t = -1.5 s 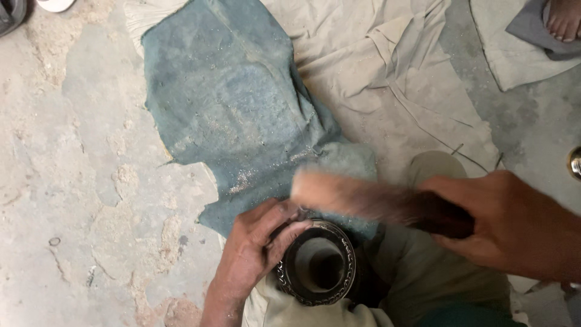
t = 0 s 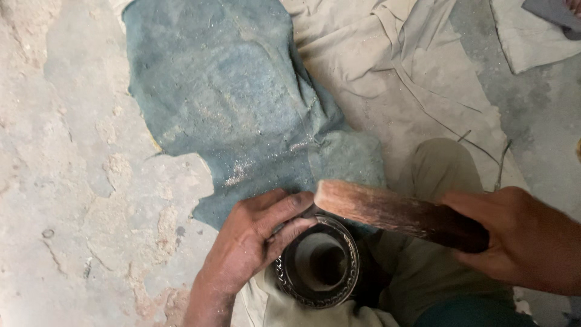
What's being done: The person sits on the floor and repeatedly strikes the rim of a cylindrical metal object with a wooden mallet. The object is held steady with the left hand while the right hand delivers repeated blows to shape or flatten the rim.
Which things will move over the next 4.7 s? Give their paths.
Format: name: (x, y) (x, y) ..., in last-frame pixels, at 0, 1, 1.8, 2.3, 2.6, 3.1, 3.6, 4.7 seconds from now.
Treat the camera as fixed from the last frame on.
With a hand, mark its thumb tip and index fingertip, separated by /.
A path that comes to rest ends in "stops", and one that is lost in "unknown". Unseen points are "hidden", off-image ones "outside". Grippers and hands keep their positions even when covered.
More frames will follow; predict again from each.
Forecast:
wooden mallet stick: (401, 215) (409, 173) (377, 201) (400, 182) (386, 203) (388, 205) (430, 172) (437, 147)
small metal chisel: (304, 205) (281, 205) (291, 214) (300, 208) (298, 212) (299, 210) (301, 202) (306, 192)
left hand: (314, 223)/(315, 198) (297, 219)/(282, 212) (302, 227)/(294, 205) (302, 229)/(297, 204) (302, 229)/(297, 204) (303, 228)/(301, 203) (307, 224)/(308, 200) (309, 216)/(307, 188)
right hand: (449, 254)/(439, 216) (440, 247)/(435, 196) (432, 240)/(421, 193) (428, 236)/(420, 194) (437, 244)/(422, 203) (438, 242)/(431, 204) (440, 232)/(444, 202) (441, 218)/(457, 190)

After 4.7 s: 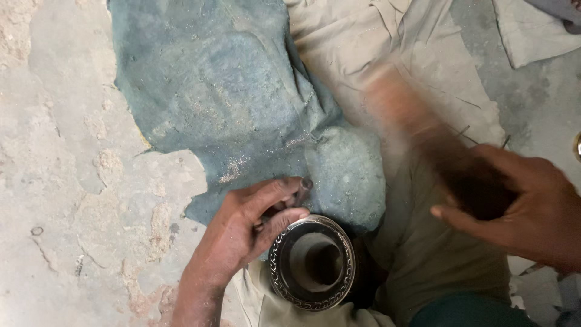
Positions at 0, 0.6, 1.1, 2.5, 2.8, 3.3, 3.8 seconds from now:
wooden mallet stick: (436, 144) (389, 185) (351, 170) (401, 163) (390, 174) (386, 166) (386, 180)
small metal chisel: (302, 190) (277, 201) (259, 233) (289, 199) (294, 208) stops
left hand: (305, 215)/(304, 185) (283, 220)/(274, 198) (272, 257)/(265, 228) (304, 217)/(294, 200) (306, 220)/(296, 204) (305, 220)/(300, 201) (308, 221)/(303, 197)
right hand: (439, 216)/(455, 187) (424, 241)/(425, 213) (346, 258)/(347, 227) (446, 202)/(429, 156) (461, 187)/(433, 145) (445, 192)/(427, 148) (454, 188)/(435, 152)

